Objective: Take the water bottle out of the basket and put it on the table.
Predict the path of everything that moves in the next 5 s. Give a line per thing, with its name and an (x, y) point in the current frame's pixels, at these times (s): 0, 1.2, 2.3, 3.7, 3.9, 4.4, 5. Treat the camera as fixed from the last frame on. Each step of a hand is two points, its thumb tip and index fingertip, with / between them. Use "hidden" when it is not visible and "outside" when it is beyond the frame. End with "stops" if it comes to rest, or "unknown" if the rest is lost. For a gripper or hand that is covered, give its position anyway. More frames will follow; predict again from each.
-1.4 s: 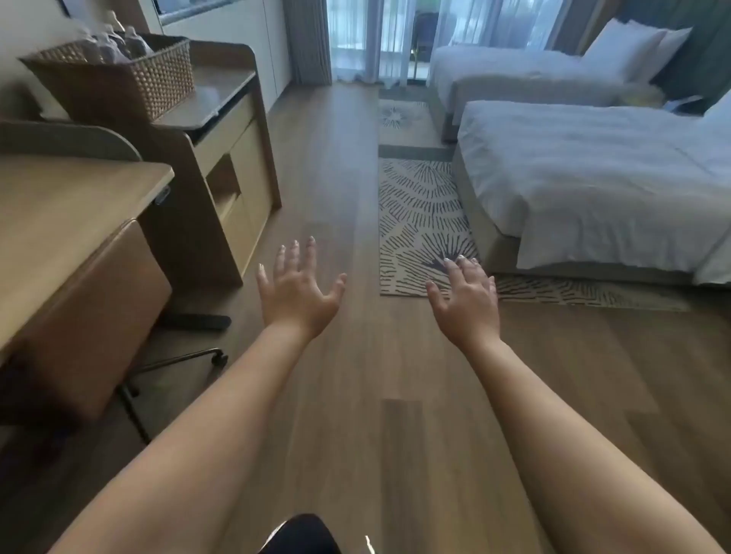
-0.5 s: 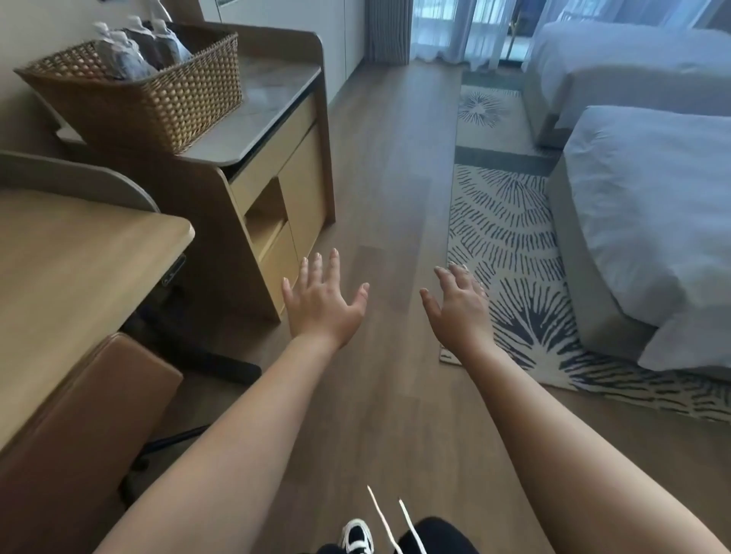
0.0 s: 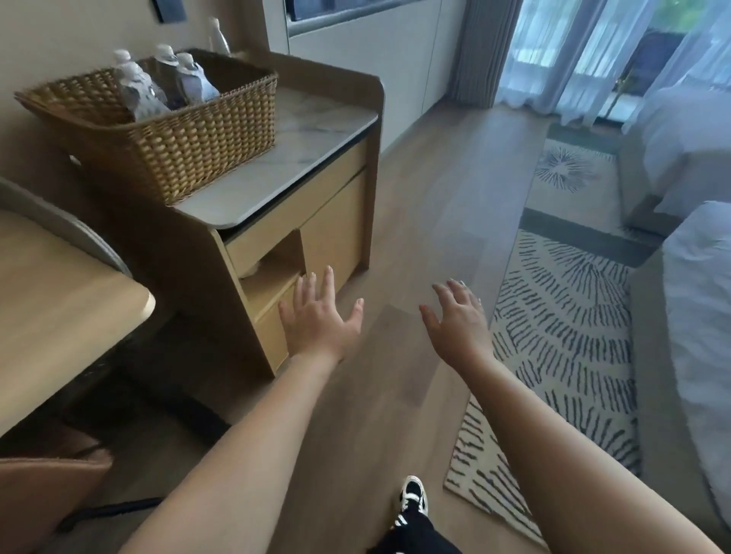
clear water bottle with blue band: (142, 100) (142, 100) (159, 115) (269, 45) (263, 60) stops
clear water bottle with blue band: (194, 83) (194, 83) (202, 92) (289, 42) (290, 55) (287, 57) (283, 53)
white paper bottle neck tag: (145, 103) (145, 103) (139, 94) (269, 38) (265, 56) (266, 61) (265, 63)
white paper bottle neck tag: (200, 86) (200, 86) (211, 95) (294, 40) (295, 53) (293, 54) (290, 50)
left hand: (357, 298)/(326, 264) (220, 63)/(180, 48) (163, 103)/(123, 101) (273, 39)/(255, 39) (269, 56)/(252, 57) (271, 54)/(241, 55) (200, 16)/(173, 1)
right hand: (424, 302)/(438, 281) (254, 59)/(252, 46) (189, 89)/(182, 77) (280, 31)/(285, 30) (281, 47)/(282, 42) (278, 48)/(272, 34) (230, 19)/(220, 7)

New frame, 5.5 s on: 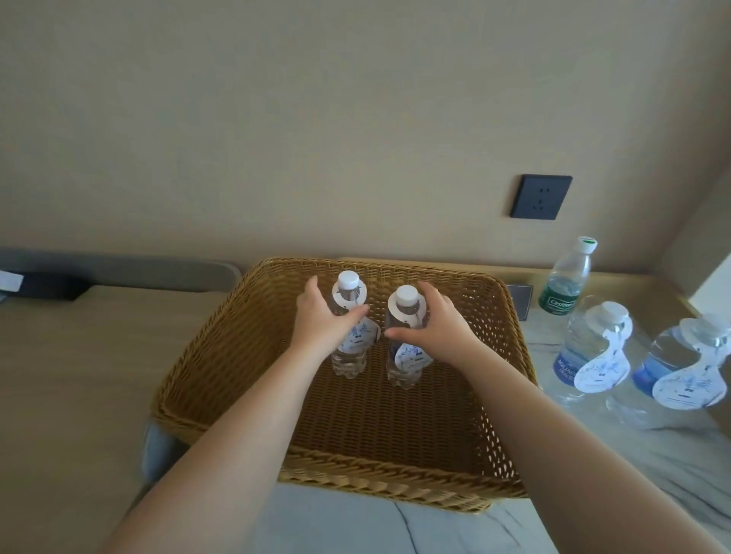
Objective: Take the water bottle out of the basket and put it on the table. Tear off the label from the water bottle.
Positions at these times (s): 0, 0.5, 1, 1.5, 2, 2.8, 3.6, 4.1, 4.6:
clear water bottle with blue band: (348, 326) (349, 325) (405, 264) (663, 324) (669, 439) (647, 445) (649, 439) stops
clear water bottle with blue band: (405, 336) (407, 337) (514, 273) outside outside outside outside outside outside
white paper bottle neck tag: (358, 330) (356, 332) (409, 280) (671, 341) (681, 461) (657, 468) (648, 458) stops
white paper bottle neck tag: (411, 348) (407, 349) (526, 290) outside outside outside outside outside outside
left hand: (367, 306)/(313, 274) (373, 300)/(342, 289) (436, 237)/(413, 227) outside/(674, 268) (715, 424)/(667, 397) (696, 432)/(612, 378) outside outside/(716, 407) outside/(714, 412)
right hand: (383, 331)/(418, 281) (390, 327)/(414, 298) (519, 241)/(552, 227) outside outside outside outside outside outside

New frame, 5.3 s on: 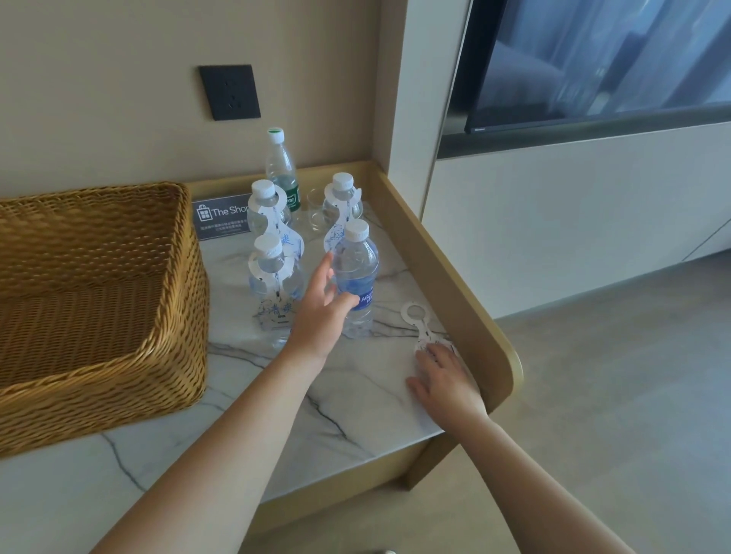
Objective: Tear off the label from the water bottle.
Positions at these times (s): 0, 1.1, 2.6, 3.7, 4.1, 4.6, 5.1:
clear water bottle with blue band: (342, 206) (342, 206) (342, 206) (342, 206) (343, 208) (345, 214) (342, 225)
clear water bottle with blue band: (276, 289) (272, 292) (274, 294) (278, 304) stops
white paper bottle neck tag: (337, 226) (337, 226) (337, 226) (337, 226) (342, 222) (356, 221) (349, 188)
white paper bottle neck tag: (276, 305) (286, 311) (420, 341) stops
left hand: (355, 297)/(343, 250) (264, 313)/(257, 272) (294, 297)/(256, 262) (334, 163)/(309, 127) (332, 201)/(336, 200) (328, 214)/(337, 196) (339, 215)/(335, 191)
right hand: (411, 372)/(418, 346) (301, 312)/(307, 307) (411, 364)/(416, 342) (365, 199)/(370, 191) (364, 214)/(350, 196) (353, 234)/(365, 218) (365, 196)/(364, 194)

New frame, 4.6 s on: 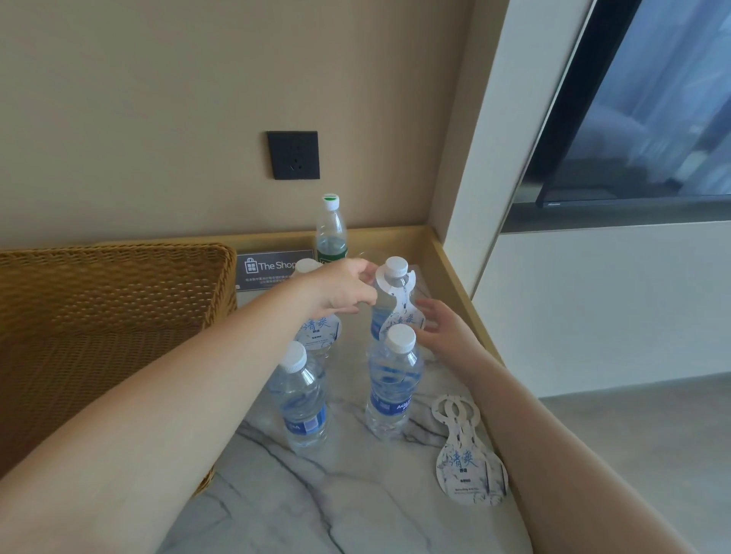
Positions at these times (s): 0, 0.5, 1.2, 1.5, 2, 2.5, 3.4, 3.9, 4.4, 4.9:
clear water bottle with blue band: (313, 326) (313, 326) (313, 326) (313, 326) (313, 326) (313, 326) (304, 307) (300, 307) (298, 313) (304, 312)
white paper bottle neck tag: (319, 330) (319, 330) (319, 330) (319, 330) (319, 330) (319, 330) (311, 317) (309, 315) (319, 308) (324, 291)
white paper bottle neck tag: (402, 311) (399, 281) (459, 404) (452, 448) (464, 445) (470, 456) stops
left hand: (372, 301)/(385, 278) (384, 304)/(383, 272) (415, 355)/(416, 316) (405, 354)/(411, 334) (403, 352)/(411, 326) (342, 305)/(339, 258) (309, 306)/(305, 279) (304, 305)/(298, 284) (305, 305)/(300, 280) (307, 304)/(305, 277)
right hand: (397, 326)/(412, 303) (416, 288)/(415, 286) (479, 407)/(475, 403) (469, 453)/(477, 431) (447, 487)/(460, 452) (435, 385)/(434, 360) (292, 304)/(312, 271) (303, 297)/(302, 272) (323, 261)/(309, 254) (317, 250)/(301, 246)

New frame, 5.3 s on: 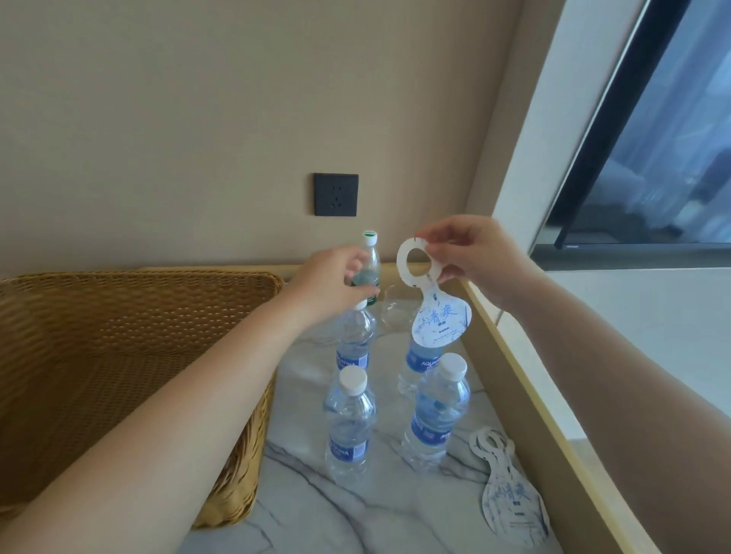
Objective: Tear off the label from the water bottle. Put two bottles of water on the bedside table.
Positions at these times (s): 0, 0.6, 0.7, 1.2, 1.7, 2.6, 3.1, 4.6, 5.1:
clear water bottle with blue band: (436, 411) (436, 411) (436, 411) (436, 411) (436, 411) (434, 407) (436, 432) hidden hidden
white paper bottle neck tag: (436, 306) (603, 419) (597, 452) (533, 505) (541, 511) (541, 511) (541, 511) hidden hidden
left hand: (377, 289)/(369, 258) (528, 405)/(526, 409) (527, 435)/(527, 441) (496, 489)/(498, 493) (479, 477)/(471, 455) (390, 425)/(337, 377) (388, 442)/(342, 392) unknown
right hand: (430, 251)/(419, 240) (568, 323)/(558, 311) (564, 351)/(553, 335) (576, 422)/(567, 409) (560, 436)/(548, 423) (406, 414)/(447, 357) (412, 441)/(446, 390) unknown

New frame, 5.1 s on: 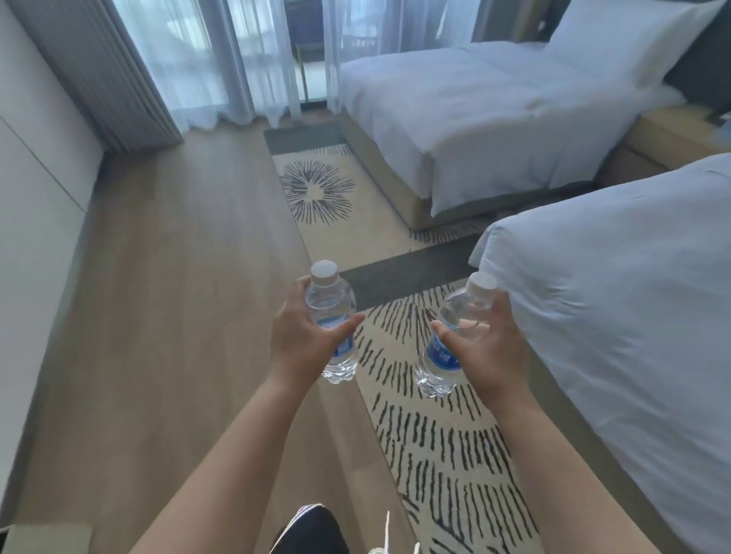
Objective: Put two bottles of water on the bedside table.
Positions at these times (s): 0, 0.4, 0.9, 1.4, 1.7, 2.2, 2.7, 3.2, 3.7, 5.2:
clear water bottle with blue band: (332, 321) (346, 202) (385, 125) (458, 92) (493, 80) (545, 63) (613, 67) (661, 60) (690, 53) (710, 83)
clear water bottle with blue band: (457, 335) (427, 217) (441, 143) (489, 105) (514, 89) (568, 71) (645, 71) (694, 65) (723, 55) (726, 87)
left hand: (364, 317)/(326, 281) (367, 198)/(344, 174) (400, 118)/(387, 102) (470, 85)/(464, 72) (504, 73)/(501, 60) (557, 54)/(557, 44) (626, 60)/(624, 50) (675, 53)/(671, 44) (701, 49)/(700, 40) (722, 79)/(714, 75)
right hand: (431, 326)/(468, 299) (411, 212)/(437, 192) (431, 137)/(454, 122) (481, 99)/(504, 89) (507, 82)/(532, 74) (563, 62)/(588, 58) (640, 63)/(665, 60) (689, 59)/(714, 54) (717, 52)/outside (717, 85)/outside

